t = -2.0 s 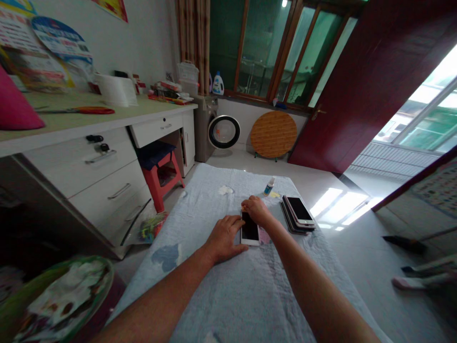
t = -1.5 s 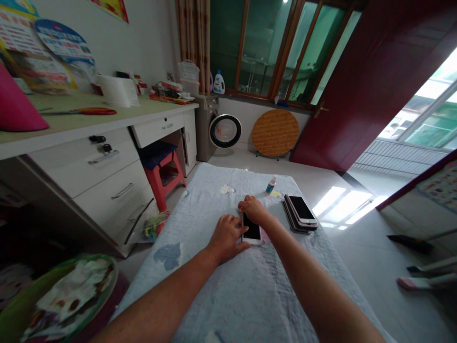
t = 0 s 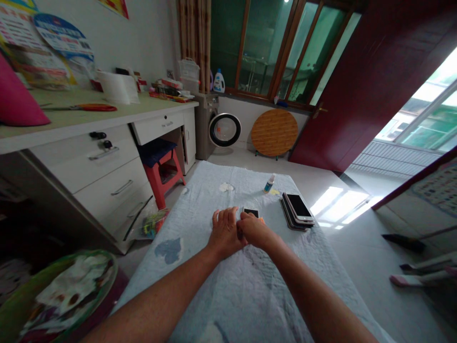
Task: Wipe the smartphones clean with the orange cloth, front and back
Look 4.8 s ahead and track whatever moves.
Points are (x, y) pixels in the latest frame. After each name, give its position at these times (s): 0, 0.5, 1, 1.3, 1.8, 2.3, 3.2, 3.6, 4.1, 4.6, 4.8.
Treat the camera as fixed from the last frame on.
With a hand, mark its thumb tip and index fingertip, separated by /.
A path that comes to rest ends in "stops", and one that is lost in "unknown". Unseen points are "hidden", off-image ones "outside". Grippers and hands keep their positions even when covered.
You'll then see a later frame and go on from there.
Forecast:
orange cloth: (241, 213) (245, 210) (249, 208) (245, 212) (258, 228) (247, 207) (262, 220) (262, 227) (263, 226) (259, 225) (256, 226)
left hand: (245, 237)/(239, 209) (250, 241)/(245, 220) (252, 240)/(246, 234) (252, 239)/(247, 235) (250, 241)/(247, 234) (251, 241)/(248, 234) (250, 241)/(249, 231) (250, 241)/(249, 223) (251, 245)/(250, 221) (256, 237)/(249, 224) (250, 234)/(249, 225)
right hand: (242, 232)/(240, 234) (250, 223)/(247, 226) (250, 205)/(248, 207) (247, 210)/(244, 212) (258, 227)/(254, 229) (247, 206)/(244, 207) (263, 220)/(260, 221) (264, 227)/(259, 227) (262, 225)/(259, 225) (259, 226)/(254, 221) (256, 227)/(250, 223)

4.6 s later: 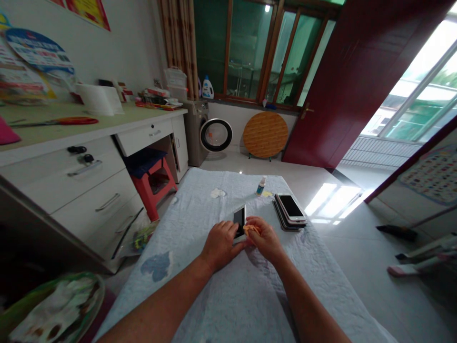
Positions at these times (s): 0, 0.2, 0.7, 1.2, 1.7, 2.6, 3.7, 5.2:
orange cloth: (251, 230) (248, 231) (252, 231) (260, 225) (251, 233) (240, 217) (237, 244) (242, 235)
left hand: (248, 242)/(241, 230) (242, 240)/(241, 230) (242, 243)/(236, 216) (239, 249)/(239, 227) (241, 250)/(237, 230) (240, 249)/(237, 225) (238, 249)/(238, 228) (236, 250)/(237, 227)
right hand: (251, 231)/(246, 227) (247, 233)/(242, 228) (252, 225)/(248, 224) (263, 218)/(263, 215) (248, 233)/(246, 230) (238, 217)/(237, 219) (234, 245)/(233, 246) (240, 235)/(240, 241)

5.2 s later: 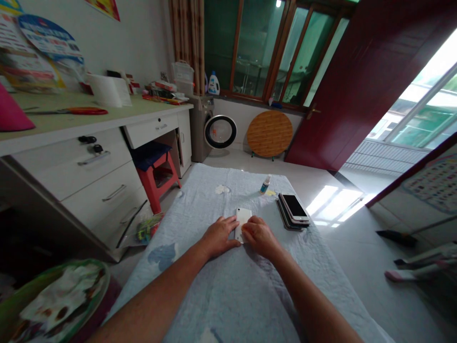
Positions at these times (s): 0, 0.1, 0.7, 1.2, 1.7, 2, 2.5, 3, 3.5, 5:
orange cloth: (246, 232) (245, 236) (251, 222) (250, 221) (252, 243) (252, 222) (241, 209) (247, 209) hidden (250, 222)
right hand: (244, 231)/(243, 237) (246, 236)/(244, 243) (253, 221)/(248, 223) (252, 220)/(250, 220) (253, 243)/(250, 244) (252, 221)/(249, 222) (242, 209)/(239, 211) (247, 209)/(244, 210) (241, 229)/(239, 235) (252, 222)/(248, 227)

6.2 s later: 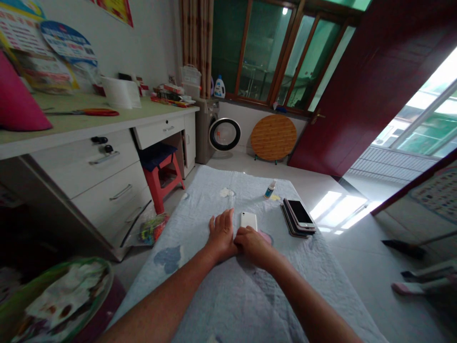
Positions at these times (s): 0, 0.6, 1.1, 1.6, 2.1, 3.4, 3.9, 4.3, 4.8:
orange cloth: hidden hidden (240, 213) (257, 215) (248, 243) (253, 232) (252, 239) (259, 220) (261, 243)
left hand: (239, 245)/(234, 210) (245, 247)/(241, 225) (245, 247)/(248, 231) (246, 250)/(249, 232) (247, 250)/(245, 224) (245, 251)/(247, 228) (245, 250)/(248, 231) stops
right hand: (238, 247)/(236, 250) (236, 215)/(236, 218) (241, 211)/(237, 211) (259, 214)/(256, 214) (246, 240)/(242, 245) (256, 233)/(250, 232) (252, 238)/(247, 243) (260, 219)/(257, 220) (263, 242)/(261, 249)

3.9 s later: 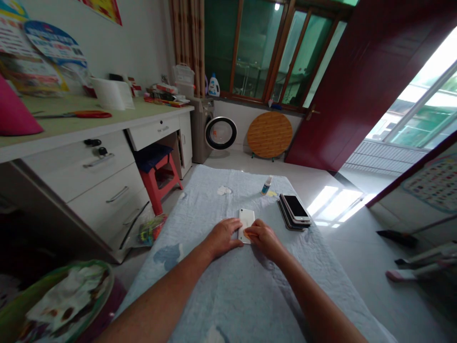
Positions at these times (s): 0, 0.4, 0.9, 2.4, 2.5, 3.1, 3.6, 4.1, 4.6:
orange cloth: (249, 234) (256, 216) (259, 238) (247, 209) (243, 209) (251, 229) (268, 231) (273, 229) (273, 229)
left hand: (243, 245)/(245, 227) (242, 245)/(245, 227) (243, 245)/(245, 228) (244, 244)/(245, 228) (244, 244)/(246, 229) (244, 244)/(242, 235) (247, 247)/(241, 224) (231, 237)/(240, 224) (233, 230)/(243, 216)
right hand: (249, 234)/(245, 238) (257, 215)/(254, 216) (260, 236)/(258, 243) (248, 207)/(245, 208) (244, 207)/(242, 208) (251, 226)/(248, 230) (270, 216)/(269, 222) (238, 237)/(246, 231) (249, 234)/(247, 224)

